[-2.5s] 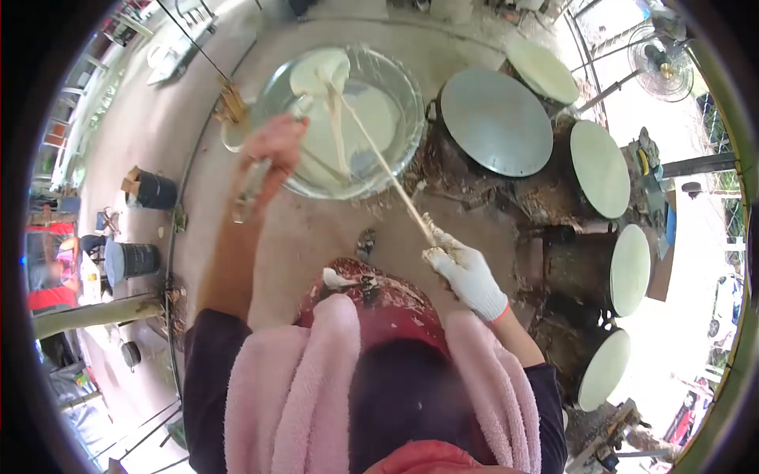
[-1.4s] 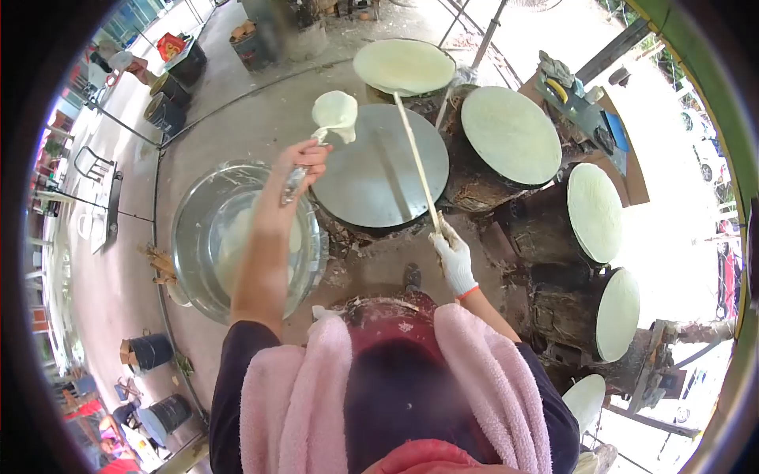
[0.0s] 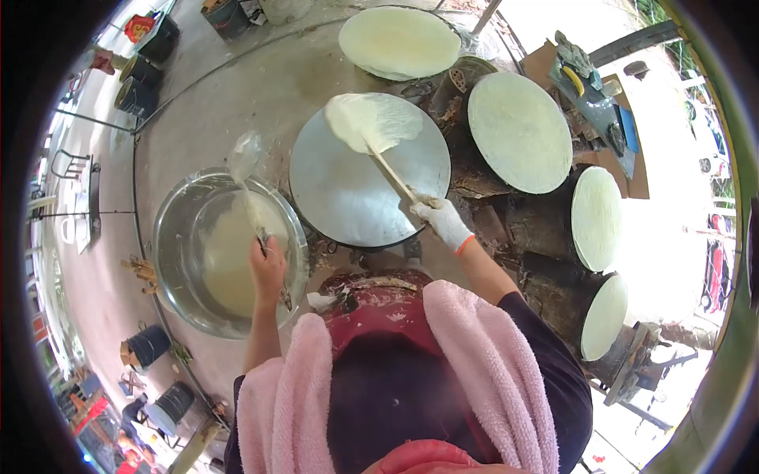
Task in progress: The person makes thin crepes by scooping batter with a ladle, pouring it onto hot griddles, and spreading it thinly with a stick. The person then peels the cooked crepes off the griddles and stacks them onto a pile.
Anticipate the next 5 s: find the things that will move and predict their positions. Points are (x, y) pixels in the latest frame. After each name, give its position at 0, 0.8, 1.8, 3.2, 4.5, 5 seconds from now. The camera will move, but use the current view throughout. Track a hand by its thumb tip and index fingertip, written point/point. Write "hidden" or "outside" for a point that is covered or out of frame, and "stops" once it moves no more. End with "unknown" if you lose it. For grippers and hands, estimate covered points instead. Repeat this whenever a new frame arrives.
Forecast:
metal ladle: (253, 207) (281, 269) (293, 223) (255, 326) (348, 276) (390, 140)
long wooden spreading stick: (395, 179) (395, 166) (395, 151) (401, 221) (455, 166) (458, 203)
left hand: (268, 236)/(273, 239) (305, 280)/(312, 288) (308, 249)/(301, 251) (278, 341)/(284, 344) (372, 298)/(374, 303) (393, 156)/(391, 167)
right hand: (415, 210)/(414, 204) (443, 176)/(432, 171) (439, 154)/(425, 149) (411, 251)/(419, 254) (464, 216)/(468, 194) (481, 240)/(474, 234)

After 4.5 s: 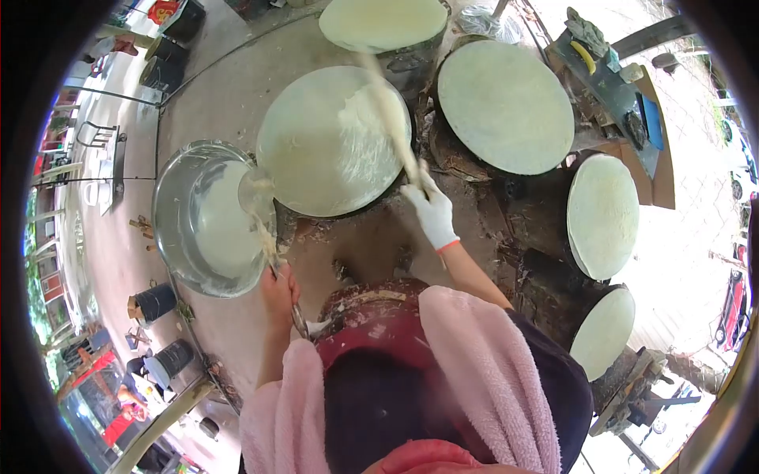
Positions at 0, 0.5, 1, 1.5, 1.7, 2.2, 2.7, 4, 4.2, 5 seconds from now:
metal ladle: (266, 237) (325, 107) (287, 173) (240, 145) (300, 185) (455, 435) outside outside outside outside
long wooden spreading stick: (397, 133) (401, 173) (342, 203) (309, 217) (358, 259) (446, 440) (454, 459) outside outside outside
thin round crepe: hidden hidden hidden (434, 464) (434, 464) (434, 464) (434, 464) outside outside outside
left hand: (286, 262)/(289, 268) (330, 124)/(326, 134) (297, 187)/(298, 192) (235, 167)/(244, 177) (280, 234)/(285, 237) (439, 427)/(430, 437) outside outside outside outside
right hand: (403, 187)/(417, 164) (424, 217)/(424, 210) (336, 247)/(341, 244) (324, 259)/(339, 247) (364, 311)/(380, 301) (410, 445)/(420, 449) (430, 462)/(437, 466) outside outside outside

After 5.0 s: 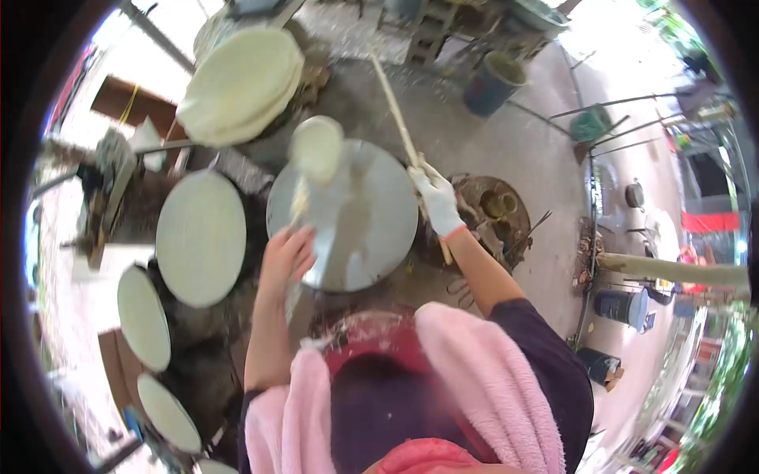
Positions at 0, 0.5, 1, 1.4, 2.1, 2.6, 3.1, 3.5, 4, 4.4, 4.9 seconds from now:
metal ladle: (301, 196) (278, 191) (240, 266) (231, 293) (262, 333) (260, 304) (302, 302) (284, 329) (248, 375) (270, 379) (308, 373)
long wooden spreading stick: (407, 142) (399, 211) (377, 208) (367, 210) (371, 185) (348, 218) (360, 234) (337, 276) (357, 288) (393, 265) (402, 248)
left hand: (306, 226)/(308, 240) (299, 232)/(286, 228) (259, 296)/(262, 300) (255, 317)/(256, 320) (291, 347)/(293, 347) (284, 319)/(282, 320) (319, 333)/(312, 333) (301, 360)/(296, 356) (273, 397)/(273, 396) (296, 392)/(299, 394) (335, 383)/(338, 385)
right hand: (414, 173)/(416, 163) (416, 255)/(421, 242) (391, 249)/(393, 245) (389, 245)/(388, 238) (397, 195)/(393, 191) (397, 209)/(392, 206) (412, 226)/(402, 219) (348, 303)/(350, 309) (351, 298)/(352, 308) (395, 279)/(398, 282) (420, 267)/(423, 268)

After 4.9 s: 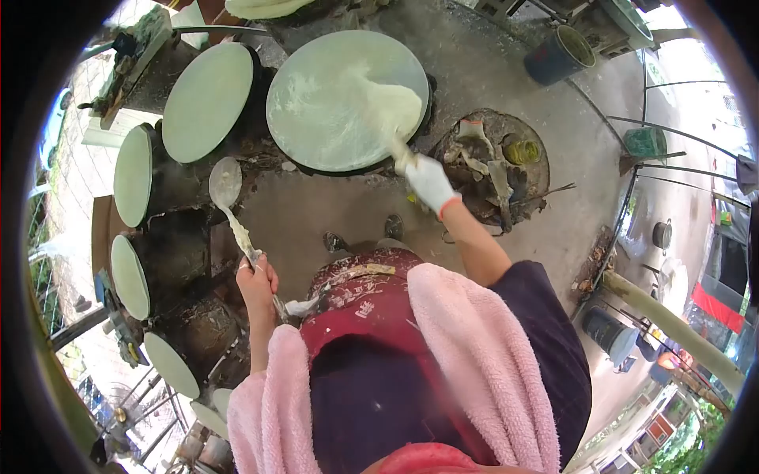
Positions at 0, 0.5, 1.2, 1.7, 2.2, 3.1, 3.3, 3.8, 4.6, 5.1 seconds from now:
metal ladle: (238, 231) (259, 222) (314, 90) (338, 112) (239, 154) (127, 338) (123, 335) (113, 337) (144, 389) (143, 390)
long wooden spreading stick: (391, 136) (396, 56) (413, 128) (383, 153) (378, 149) (151, 164) (144, 151) (106, 157) (73, 279) (100, 259)
thin round crepe: (133, 175) (133, 175) (133, 175) (133, 175) (133, 175) (133, 175) (133, 175) (133, 184) (100, 304) (126, 286)
left hand: (262, 253)/(265, 256) (282, 248)/(284, 250) (328, 103)/(326, 111) (354, 120)/(353, 122) (235, 182)/(245, 185) (135, 350)/(134, 344) (131, 349)/(127, 341) (121, 351)/(113, 341) (151, 395)/(146, 388) (149, 396)/(142, 389)
right hand: (404, 161)/(410, 168) (410, 66)/(422, 54) (434, 155)/(429, 153) (385, 174)/(382, 178) (400, 178)/(401, 172) (168, 174)/(168, 154) (157, 159)/(157, 140) (118, 158)/(120, 146) (80, 285)/(81, 281) (114, 264)/(105, 247)

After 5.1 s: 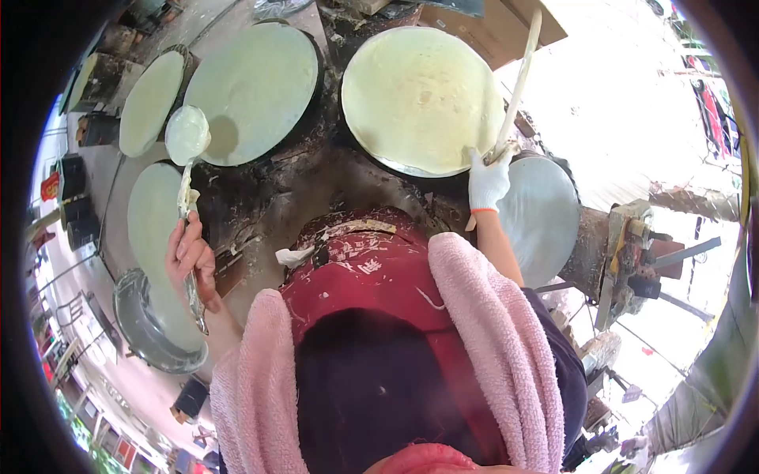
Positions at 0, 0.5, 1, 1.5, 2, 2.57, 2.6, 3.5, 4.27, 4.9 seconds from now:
metal ladle: (186, 190) (168, 280) (149, 327) (137, 345) (133, 343) (139, 346) (140, 348) (178, 346) (172, 332) (191, 350)
long wooden spreading stick: (510, 113) (345, 143) outside hidden (181, 79) (156, 69) (146, 79) (179, 342) (177, 334) (175, 341)
thin round crepe: (422, 101) (421, 100) (373, 22) (113, 125) (149, 106) stops
thin round crepe: (422, 107) (421, 104) (421, 19) (127, 111) (156, 104) hidden hidden hidden hidden hidden
left hand: (177, 226)/(190, 214) (174, 317)/(180, 303) (156, 348)/(158, 337) (142, 356)/(141, 349) (142, 358)/(136, 348) (146, 359)/(144, 354) (147, 359)/(146, 355) (182, 345)/(183, 345) (178, 333)/(179, 337) (197, 355)/(200, 356)
right hand: (474, 150)/(512, 147) (395, 152)/(387, 132) outside (64, 128)/(70, 112) (165, 76)/(171, 72) (159, 86)/(165, 74) (146, 94)/(157, 81) (184, 343)/(187, 343) (183, 338)/(186, 338) (179, 350)/(184, 350)

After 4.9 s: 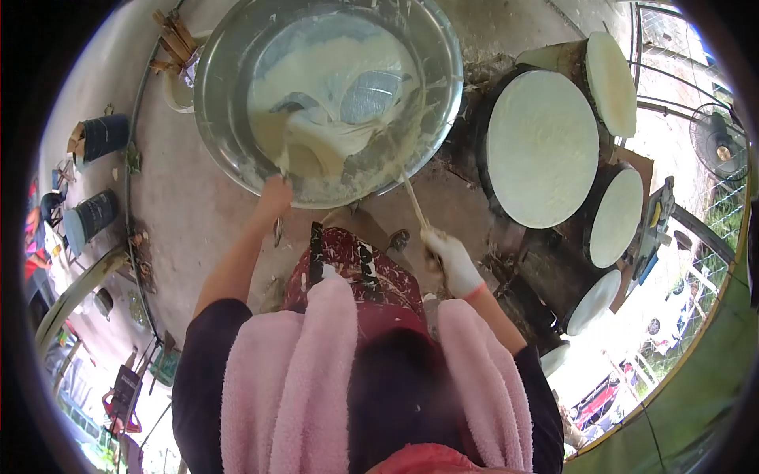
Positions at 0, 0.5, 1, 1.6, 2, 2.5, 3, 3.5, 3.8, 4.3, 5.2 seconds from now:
metal ladle: (285, 164) (320, 185) (332, 163) (382, 317) (325, 359) (596, 326) (614, 367) (606, 318) (641, 307) (644, 312) (618, 306)
long wooden spreading stick: (416, 207) (399, 236) (406, 254) (426, 338) (522, 323) (548, 330) (557, 365) (585, 342) (601, 337) (591, 333) (606, 319)
left hand: (289, 183)/(286, 187) (306, 206)/(301, 208) (330, 179)/(324, 185) (370, 313)/(383, 321) (322, 360)/(359, 345) (587, 326)/(570, 338) (615, 360)/(609, 371) (601, 321)/(599, 316) (628, 312)/(628, 308) (634, 318)/(631, 318) (609, 314)/(607, 316)
right hand: (426, 238)/(423, 242) (422, 276)/(417, 280) (406, 253)/(408, 263) (440, 382)/(445, 361) (473, 362)/(486, 349) (502, 367)/(510, 356) (532, 377)/(533, 372) (570, 348)/(571, 351) (590, 345)/(587, 341) (578, 341)/(576, 338) (591, 340)/(588, 334)

